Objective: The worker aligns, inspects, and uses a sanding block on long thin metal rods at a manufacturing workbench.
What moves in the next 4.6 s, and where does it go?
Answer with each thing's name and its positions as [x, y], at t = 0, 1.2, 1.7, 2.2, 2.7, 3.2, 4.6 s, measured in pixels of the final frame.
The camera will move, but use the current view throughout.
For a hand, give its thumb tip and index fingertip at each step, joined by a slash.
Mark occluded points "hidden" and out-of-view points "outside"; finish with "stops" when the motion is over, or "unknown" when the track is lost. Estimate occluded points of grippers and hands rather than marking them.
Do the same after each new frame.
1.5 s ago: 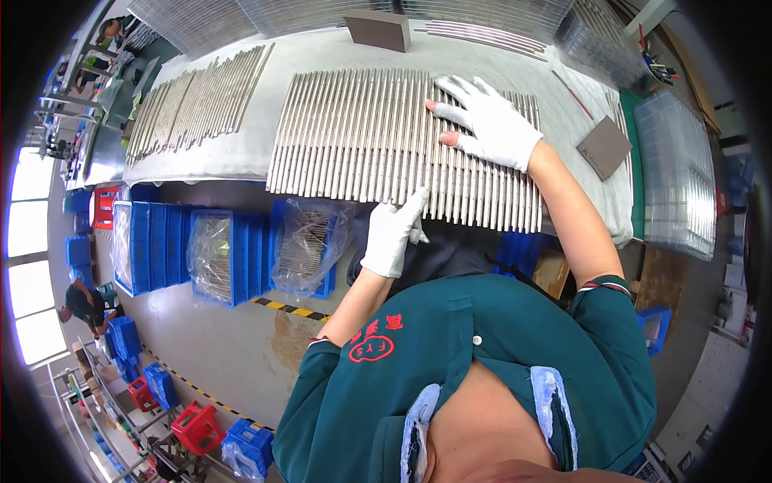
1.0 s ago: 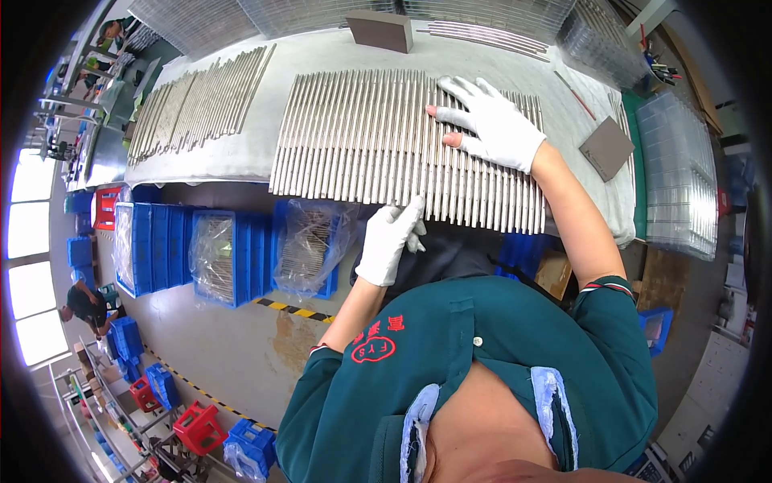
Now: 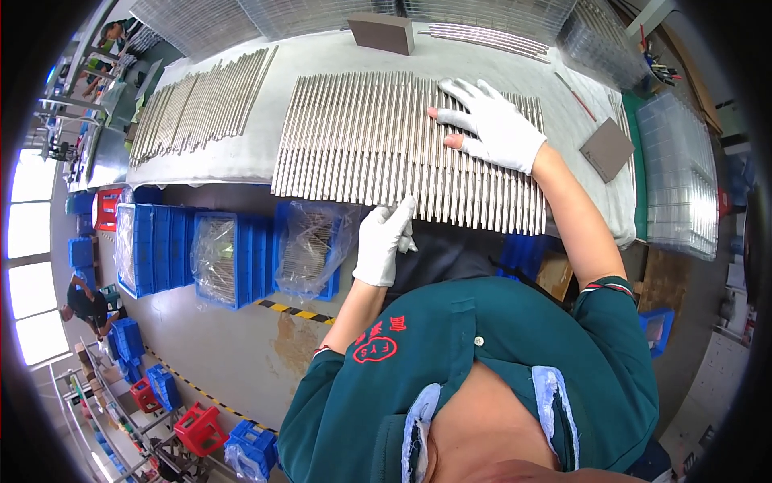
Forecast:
left hand: [410, 197]/[408, 220] [398, 193]/[401, 211] [406, 191]/[403, 207] [405, 198]/[405, 214] [401, 194]/[402, 210] [397, 192]/[396, 213] [382, 205]/[373, 196]

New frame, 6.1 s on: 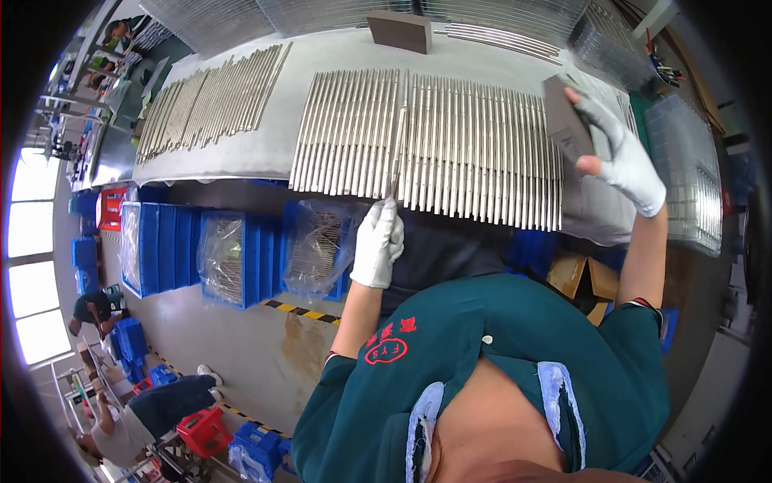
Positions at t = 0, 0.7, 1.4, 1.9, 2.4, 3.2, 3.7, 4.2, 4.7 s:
gray-brown sanding block: [566, 121] [485, 123] [399, 112] [439, 123] [477, 125] [471, 128] [437, 125] [424, 118] [434, 121]
single thin metal rod: [398, 157] [404, 155] [415, 172] [420, 167] [425, 158] [425, 159] [417, 173] stops
left hand: [389, 198]/[393, 211] [396, 196]/[404, 215] [407, 199]/[416, 206] [412, 200]/[416, 204] [414, 201]/[416, 201] [411, 201]/[411, 196] [406, 199]/[417, 205] stops
right hand: [573, 163]/[569, 91] [498, 171]/[479, 107] [427, 151]/[387, 120] [453, 159]/[420, 126] [493, 170]/[463, 127] [486, 163]/[451, 126] [455, 163]/[415, 132] [442, 156]/[402, 126] [454, 158]/[417, 123]

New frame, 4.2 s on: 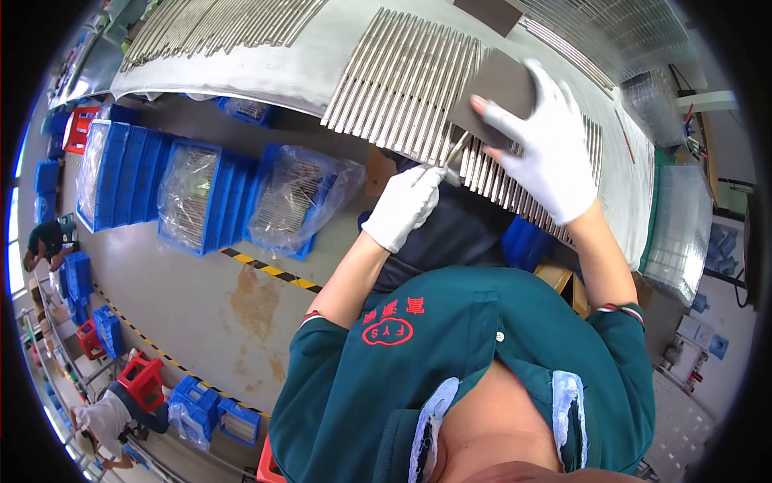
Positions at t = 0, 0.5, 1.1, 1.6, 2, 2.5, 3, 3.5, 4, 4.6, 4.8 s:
gray-brown sanding block: [495, 98] [504, 106] [504, 107] [487, 78] [498, 80] [521, 117] [499, 96] [534, 133] [510, 113] [546, 148] [545, 149]
left hand: [438, 168]/[443, 181] [438, 169]/[447, 181] [437, 169]/[443, 181] [436, 171]/[445, 179] [436, 168]/[443, 182] [436, 178]/[444, 177] [435, 179]/[432, 170] [433, 177]/[430, 170] [436, 179]/[431, 173] [433, 176]/[423, 171] [429, 179]/[421, 172]
right hand: [495, 142]/[474, 97] [507, 148]/[491, 101] [506, 156]/[489, 108] [488, 128]/[475, 78] [499, 132]/[484, 85] [519, 164]/[509, 114] [502, 145]/[484, 101] [530, 181]/[527, 128] [509, 157]/[495, 110] [541, 191]/[555, 127] [534, 193]/[557, 122]

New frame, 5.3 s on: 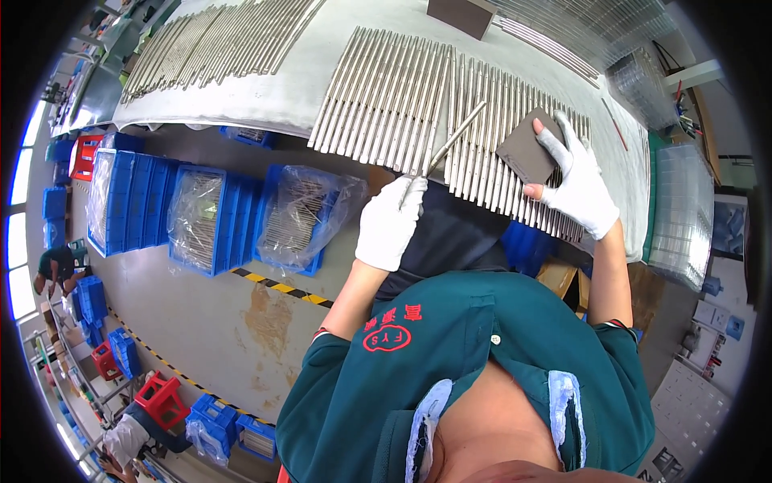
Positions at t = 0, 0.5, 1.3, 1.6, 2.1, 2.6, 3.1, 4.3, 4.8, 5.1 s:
gray-brown sanding block: [531, 147] [531, 147] [531, 147] [531, 147] [532, 147] [488, 104] [472, 81] [529, 147] [524, 152] [523, 151]
left hand: [422, 190]/[415, 186] [422, 187]/[422, 190] [425, 184]/[428, 180] [419, 183]/[431, 193] [427, 186]/[431, 186] [424, 188]/[431, 189] [422, 190]/[417, 174] [420, 190]/[410, 177] stops
right hand: [525, 192]/[537, 121] [524, 190]/[537, 122] [525, 187]/[536, 122] [526, 187]/[536, 121] [526, 186]/[536, 122] [492, 147]/[477, 89] [487, 129]/[465, 77] [525, 193]/[523, 137] [520, 197]/[519, 140] [519, 196]/[519, 139]

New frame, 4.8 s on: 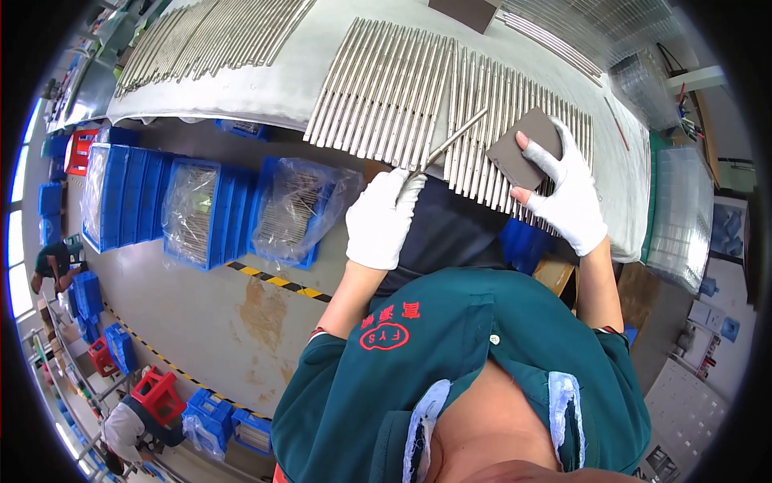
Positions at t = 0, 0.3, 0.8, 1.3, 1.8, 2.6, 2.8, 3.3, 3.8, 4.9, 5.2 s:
gray-brown sanding block: [525, 150] [524, 149] [480, 116] [517, 141] [481, 101] [632, 165] stops
single thin metal rod: [443, 147] [441, 148] [435, 152] [439, 149] [433, 151] [383, 161] [299, 138] [428, 97] hidden hidden hidden
left hand: [415, 182]/[403, 172] [412, 183]/[406, 175] [413, 184]/[407, 176] [418, 183]/[408, 171] [412, 183]/[405, 174] [381, 192]/[392, 193] [373, 140]/[376, 135] [431, 86]/[440, 83] [393, 140]/[402, 113] [384, 204]/[394, 200] [434, 181]/[432, 191]
right hand: [519, 195]/[519, 137] [518, 193]/[519, 136] [481, 162]/[469, 109] [513, 182]/[508, 128] [481, 150]/[468, 96] [567, 150]/[579, 105] [537, 149]/[536, 106] [529, 149]/[528, 110] [527, 131]/[523, 91] [453, 8]/[424, 5] [444, 76]/[435, 37]

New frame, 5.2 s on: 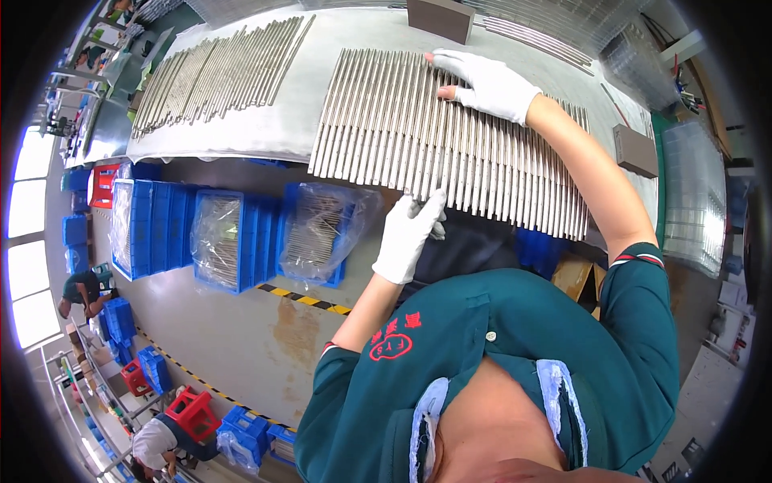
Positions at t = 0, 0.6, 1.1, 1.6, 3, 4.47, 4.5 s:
left hand: [440, 194]/[441, 204] [440, 220]/[433, 231] [357, 83]/[332, 69] [371, 84]/[345, 69] [417, 172]/[419, 187] [395, 168]/[398, 179] [394, 165]/[397, 176]
right hand: [438, 91]/[425, 54] [418, 116]/[398, 74] [498, 132]/[482, 81] [544, 152]/[537, 110] unknown

